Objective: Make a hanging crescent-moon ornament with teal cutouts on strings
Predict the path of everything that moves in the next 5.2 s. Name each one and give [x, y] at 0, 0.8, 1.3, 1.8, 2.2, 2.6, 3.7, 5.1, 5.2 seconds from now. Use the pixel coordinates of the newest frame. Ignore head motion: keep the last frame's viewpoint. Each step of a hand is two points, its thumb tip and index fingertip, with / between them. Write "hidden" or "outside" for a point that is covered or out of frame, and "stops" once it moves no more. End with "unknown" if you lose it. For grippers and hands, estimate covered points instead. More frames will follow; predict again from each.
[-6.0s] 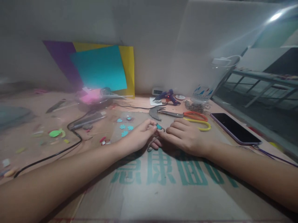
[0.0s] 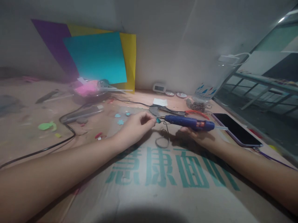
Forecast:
small teal cutout on a string: [158, 121] [158, 117] [158, 117] [158, 114] [159, 115] [160, 114] [161, 118] [161, 122] [161, 121]
left hand: [156, 120]/[154, 124] [155, 118]/[153, 121] [155, 117]/[153, 121] [155, 115]/[152, 117] [157, 117]/[155, 120] [159, 120]/[156, 122] [161, 124]/[160, 127] [158, 120]/[156, 127] [156, 118]/[152, 128]

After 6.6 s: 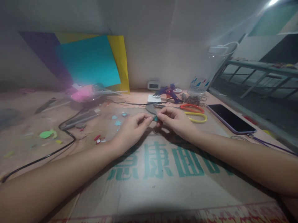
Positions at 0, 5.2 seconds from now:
left hand: [153, 118]/[155, 122] [156, 124]/[156, 122]

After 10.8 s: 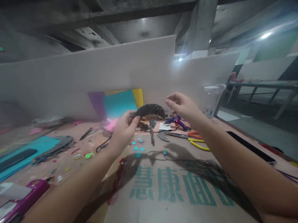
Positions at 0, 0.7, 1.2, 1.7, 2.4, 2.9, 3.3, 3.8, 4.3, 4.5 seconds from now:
gray yarn-wrapped crescent moon ornament: [151, 111] [150, 108] [154, 112] [127, 121] [145, 106] [153, 101] [154, 99] [157, 99] [154, 100] [153, 102]
left hand: [142, 116]/[141, 114] [142, 113]/[144, 116] [147, 118]/[148, 119] [129, 106]/[129, 107] [152, 125]/[153, 120] [152, 125]/[154, 119] [152, 126]/[149, 121] [152, 126]/[151, 124] [154, 128]/[153, 122] [150, 124]/[149, 124]
right hand: [165, 100]/[165, 102] [159, 109]/[159, 112] [166, 107]/[159, 109] [154, 115]/[152, 114] [151, 116]/[151, 115] [157, 109]/[158, 110] [158, 107]/[159, 108] [158, 107]/[162, 108] stops

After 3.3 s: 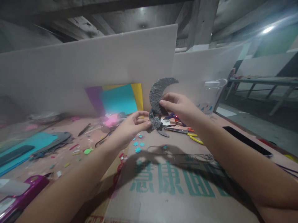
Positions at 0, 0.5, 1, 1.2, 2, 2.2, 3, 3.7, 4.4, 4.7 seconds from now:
gray yarn-wrapped crescent moon ornament: [156, 92] [158, 92] [157, 94] [156, 95] [157, 99] [159, 98] [160, 99] [160, 98] [162, 95] [165, 91]
left hand: [153, 122]/[149, 116] [153, 121]/[151, 120] [154, 123]/[153, 118] [151, 119]/[150, 120] [145, 113]/[148, 114] [150, 116]/[158, 119] [155, 121]/[160, 125] [158, 125]/[161, 122] [159, 129]/[160, 133] [156, 131]/[157, 130]
right hand: [158, 102]/[160, 103] [159, 102]/[162, 103] [158, 101]/[163, 103] [158, 102]/[163, 105] [158, 104]/[162, 107] [161, 102]/[165, 105] [160, 103]/[164, 104] [162, 102]/[165, 103] [163, 100]/[167, 102] [166, 97]/[170, 98]

